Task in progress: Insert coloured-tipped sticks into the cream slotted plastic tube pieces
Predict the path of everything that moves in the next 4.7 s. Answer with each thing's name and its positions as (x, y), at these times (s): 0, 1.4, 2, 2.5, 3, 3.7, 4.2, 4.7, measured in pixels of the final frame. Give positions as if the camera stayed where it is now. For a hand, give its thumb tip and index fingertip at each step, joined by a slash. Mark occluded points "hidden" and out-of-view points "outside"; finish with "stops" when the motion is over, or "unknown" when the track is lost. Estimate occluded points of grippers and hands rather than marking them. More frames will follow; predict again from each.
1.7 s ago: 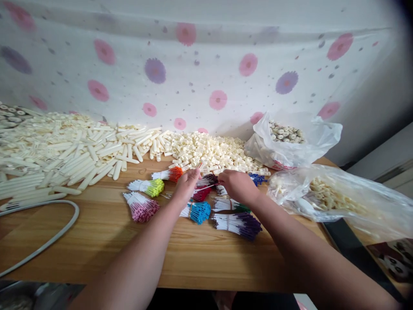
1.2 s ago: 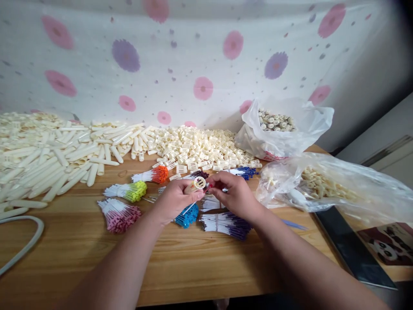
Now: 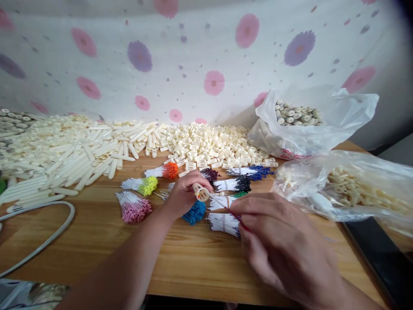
cream slotted plastic tube: (201, 192) (203, 180) (153, 154) (129, 152) (111, 152) (159, 168) (159, 172) (190, 194)
red-tipped stick: (226, 208) (209, 181) hidden hidden hidden hidden hidden hidden
light-blue-tipped stick: hidden hidden hidden (177, 196) (171, 192) (187, 178) (196, 182) (252, 224)
left hand: (213, 188)/(212, 194) (202, 183)/(200, 173) (147, 154)/(162, 159) (116, 152)/(141, 154) (95, 154)/(127, 154) (188, 170)/(187, 171) (191, 174)/(190, 175) (206, 182)/(205, 186)
right hand: (240, 229)/(232, 226) (223, 190)/(213, 186) (189, 212)/(190, 213) (181, 196)/(184, 196) (183, 195)/(185, 194) (198, 189)/(202, 187) (207, 190)/(208, 185) (274, 232)/(271, 240)

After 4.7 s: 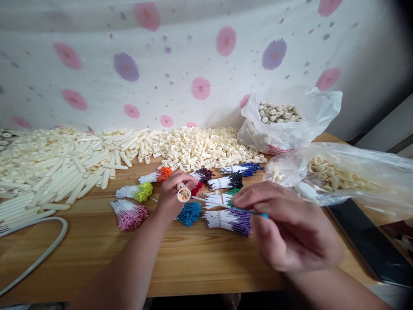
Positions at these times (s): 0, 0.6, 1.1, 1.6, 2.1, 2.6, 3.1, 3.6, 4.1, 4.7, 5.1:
cream slotted plastic tube: (184, 194) (191, 192) (193, 189) (194, 186) (191, 180) (186, 173) (188, 185) (191, 185) (193, 186) (196, 189) (198, 192)
light-blue-tipped stick: (232, 208) (214, 203) (203, 196) (201, 188) hidden hidden hidden hidden hidden hidden hidden
dark-blue-tipped stick: hidden hidden hidden hidden hidden hidden hidden hidden (244, 165) (214, 189) (213, 187)
left hand: (198, 182)/(197, 186) (203, 185)/(202, 186) (187, 198)/(198, 170) (193, 192)/(195, 178) (190, 183)/(186, 173) (183, 177)/(184, 179) (199, 182)/(192, 191) (202, 184)/(195, 193) (204, 185)/(199, 193) (209, 187)/(208, 191) (211, 192)/(209, 198)
right hand: (251, 212)/(247, 217) (221, 212)/(214, 215) (213, 197)/(204, 193) (213, 190)/(208, 190) (209, 188)/(199, 183) (237, 165)/(233, 169) (248, 163)/(244, 164) (245, 168)/(243, 170) (246, 161)/(248, 162) (227, 180)/(223, 184) (214, 188)/(210, 178)

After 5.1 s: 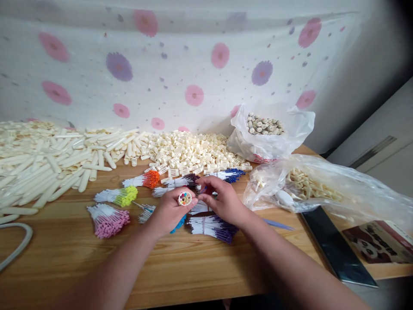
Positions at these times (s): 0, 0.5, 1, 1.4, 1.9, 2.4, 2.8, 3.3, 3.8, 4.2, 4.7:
cream slotted plastic tube: (185, 199) (178, 198) (176, 199) (184, 200) (190, 201) (192, 196) (190, 190) (189, 181) (207, 211) (209, 204) (190, 188)
dark-blue-tipped stick: (199, 194) (198, 190) (238, 189) (215, 211) (202, 204) (199, 197) hidden hidden hidden hidden hidden
black-tipped stick: hidden hidden hidden hidden hidden hidden hidden hidden hidden (227, 178) (207, 188)
left hand: (197, 198)/(194, 205) (193, 194)/(193, 198) (187, 189)/(187, 195) (192, 193)/(192, 197) (197, 209)/(195, 186) (189, 201)/(190, 185) (185, 194)/(183, 183) (184, 186)/(184, 183) (197, 202)/(212, 191) (199, 200)/(211, 195) (204, 194)/(201, 202)
right hand: (200, 195)/(196, 186) (201, 189)/(199, 187) (265, 190)/(264, 185) (231, 224)/(223, 227) (207, 204)/(201, 200) (211, 199)/(207, 199) (221, 185)/(214, 184) (224, 183)/(220, 183) (224, 180)/(223, 185) (241, 169)/(236, 173) (214, 187)/(210, 175)

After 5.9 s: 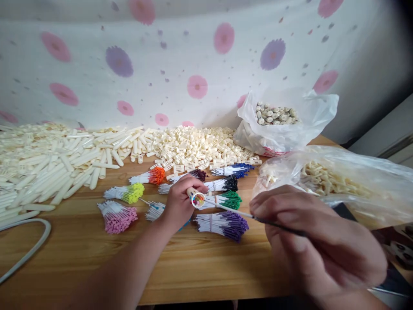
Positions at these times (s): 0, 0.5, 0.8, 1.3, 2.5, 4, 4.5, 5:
cream slotted plastic tube: (196, 198) (202, 200) (206, 194) (203, 188) (217, 217) (193, 191) (194, 193) (199, 197)
black-tipped stick: (255, 218) (219, 204) (218, 197) (210, 189) hidden hidden hidden hidden
green-tipped stick: hidden hidden hidden hidden hidden (210, 194) (251, 199) (223, 204)
left hand: (208, 187)/(205, 194) (211, 190)/(209, 195) (204, 202)/(209, 178) (204, 193)/(200, 180) (205, 206)/(217, 211) (215, 194)/(211, 204) (205, 185)/(205, 186) (209, 187)/(210, 190)
right hand: (282, 238)/(271, 225) (228, 214)/(213, 211) (226, 201)/(222, 198) (222, 195)/(214, 195) (241, 192)/(239, 195) (218, 188)/(212, 178) (284, 217)/(282, 205) (240, 221)/(231, 215)

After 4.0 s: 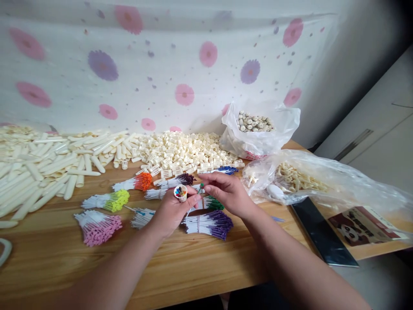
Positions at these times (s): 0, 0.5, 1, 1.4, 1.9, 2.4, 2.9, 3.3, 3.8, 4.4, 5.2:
cream slotted plastic tube: (181, 194) (182, 196) (187, 199) (186, 199) (187, 193) (189, 188) (191, 190) (189, 188) (183, 183) (186, 187) (191, 191)
green-tipped stick: (197, 195) (228, 194) (206, 200) (206, 200) (206, 192) (212, 188) (203, 192) (198, 188) hidden hidden hidden
left hand: (201, 195)/(198, 205) (192, 188)/(192, 188) (196, 189)/(197, 192) (196, 189)/(196, 192) (196, 190)/(194, 185) (186, 193)/(191, 177) (189, 196)/(189, 180) (189, 193)/(186, 179) (184, 185)/(178, 177) (188, 188)/(183, 179) (195, 200)/(194, 203)
right hand: (204, 190)/(198, 181) (253, 206)/(249, 195) (221, 213)/(211, 208) (220, 213)/(210, 206) (217, 200)/(208, 195) (221, 194)/(217, 189) (210, 192)/(207, 193) (208, 191)/(202, 189) (203, 194)/(195, 184) (205, 192)/(198, 187) (221, 211)/(221, 213)

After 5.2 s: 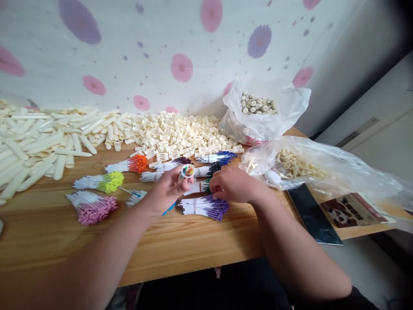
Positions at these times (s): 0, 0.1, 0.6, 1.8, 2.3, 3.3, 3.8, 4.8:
cream slotted plastic tube: (187, 173) (175, 178) (176, 183) (172, 170) (177, 170) (186, 177) (186, 176) (186, 172)
purple-tipped stick: hidden hidden hidden (187, 185) (232, 161) (210, 184) (209, 180) (197, 172)
left hand: (191, 182)/(190, 185) (200, 187)/(190, 192) (200, 195)/(191, 200) (195, 179)/(194, 188) (184, 168)/(185, 167) (193, 176)/(194, 169) (192, 180)/(192, 166) (185, 176)/(187, 164)
right hand: (217, 194)/(217, 195) (216, 193)/(216, 195) (210, 191)/(210, 195) (200, 172)/(195, 171) (257, 156)/(260, 156) (217, 196)/(212, 191) (215, 187)/(211, 182) (205, 174)/(199, 172)

